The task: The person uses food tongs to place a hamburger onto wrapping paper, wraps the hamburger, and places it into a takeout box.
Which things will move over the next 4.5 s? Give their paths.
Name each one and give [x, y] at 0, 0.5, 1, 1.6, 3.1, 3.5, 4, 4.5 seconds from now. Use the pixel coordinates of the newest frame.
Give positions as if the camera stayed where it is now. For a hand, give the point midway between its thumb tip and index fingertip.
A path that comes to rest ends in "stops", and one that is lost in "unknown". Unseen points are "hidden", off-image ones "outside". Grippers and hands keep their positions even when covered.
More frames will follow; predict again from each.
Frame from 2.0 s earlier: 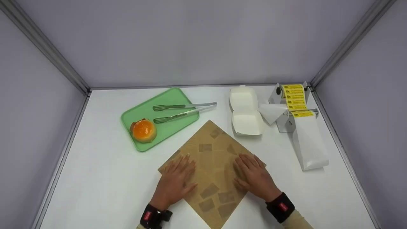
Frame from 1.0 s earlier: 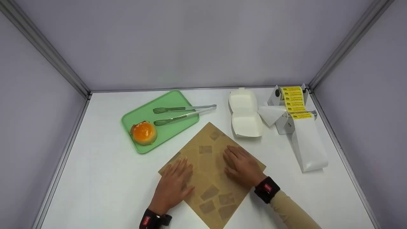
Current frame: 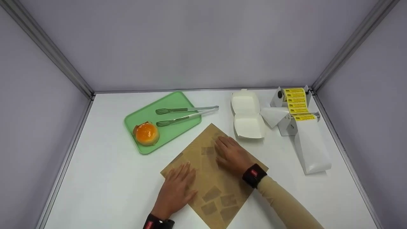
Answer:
metal food tongs: [188, 113] [188, 113] [188, 113] [188, 113] [186, 117] [189, 116] [193, 114] [194, 121]
right hand: [217, 147] [212, 142] [209, 133] [207, 121] [205, 117] [207, 117] [208, 118] [209, 122]

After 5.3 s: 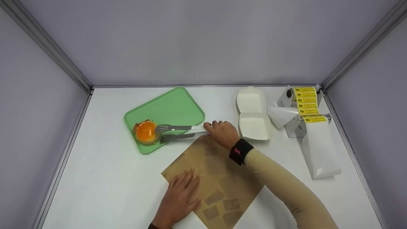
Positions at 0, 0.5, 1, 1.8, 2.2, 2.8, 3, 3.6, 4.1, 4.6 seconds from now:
metal food tongs: [189, 132] [188, 133] [185, 135] [190, 135] [199, 133] [215, 132] [224, 135] [250, 149] [266, 168] [272, 181]
hamburger with glossy orange bun: [146, 132] [146, 132] [144, 131] [149, 130] [157, 127] [172, 123] [178, 124] [202, 135] [216, 153] [222, 165]
right hand: [207, 129] [207, 128] [206, 132] [211, 133] [221, 134] [239, 134] [247, 136] [272, 153] [289, 173] [295, 184]

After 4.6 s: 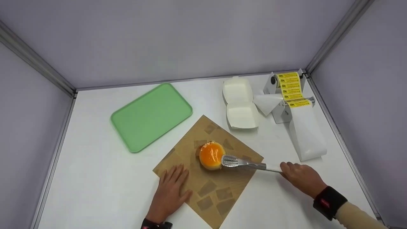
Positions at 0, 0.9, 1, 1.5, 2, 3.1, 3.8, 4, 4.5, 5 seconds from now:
metal food tongs: [261, 167] [260, 172] [260, 172] [263, 171] [267, 167] [244, 145] [220, 135] [213, 132] [200, 124] [192, 120]
right hand: [283, 167] [281, 172] [281, 173] [283, 171] [286, 167] [257, 149] [232, 137] [226, 134] [214, 126] [205, 121]

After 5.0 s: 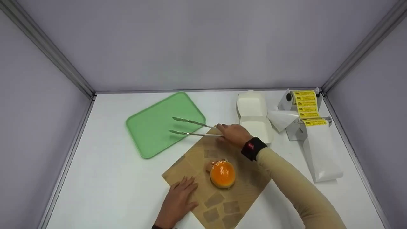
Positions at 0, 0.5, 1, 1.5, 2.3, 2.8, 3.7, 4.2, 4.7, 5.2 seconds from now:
metal food tongs: [206, 130] [204, 126] [200, 125] [198, 122] [197, 118] stops
right hand: [219, 132] [216, 129] [212, 126] [209, 121] [212, 116] [210, 115] [221, 122] [227, 145] [238, 164] [244, 184]

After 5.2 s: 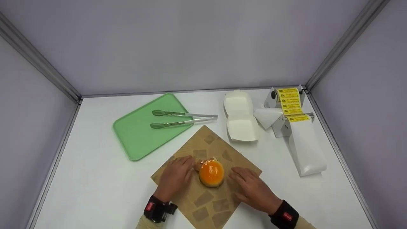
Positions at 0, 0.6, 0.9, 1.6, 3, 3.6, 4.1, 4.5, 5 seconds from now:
left hand: [195, 161] [197, 146] [197, 138] [199, 136] [205, 138] [205, 150] [204, 161] [203, 166] [210, 167]
right hand: [232, 181] [233, 192] [230, 200] [229, 199] stops

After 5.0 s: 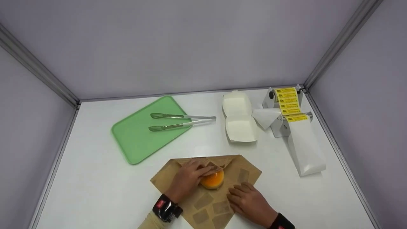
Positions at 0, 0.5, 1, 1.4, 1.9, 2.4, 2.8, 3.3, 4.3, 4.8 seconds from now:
hamburger with glossy orange bun: [212, 177] [212, 177] [214, 175] [215, 173] [216, 171] [217, 170] [217, 170] [217, 170] hidden hidden
brown printed wrapping paper: [207, 186] [207, 188] [207, 187] [208, 186] [208, 182] [209, 181] [208, 181] [208, 181] [208, 176] [209, 170]
left hand: [209, 169] [212, 176] [215, 184] [214, 178] [215, 170] [216, 169] [216, 169] [214, 168] [211, 168] [214, 173]
right hand: [229, 198] [228, 198] [228, 198] [228, 197] [229, 191] [226, 197] [226, 192] [227, 192] [224, 177] [221, 167]

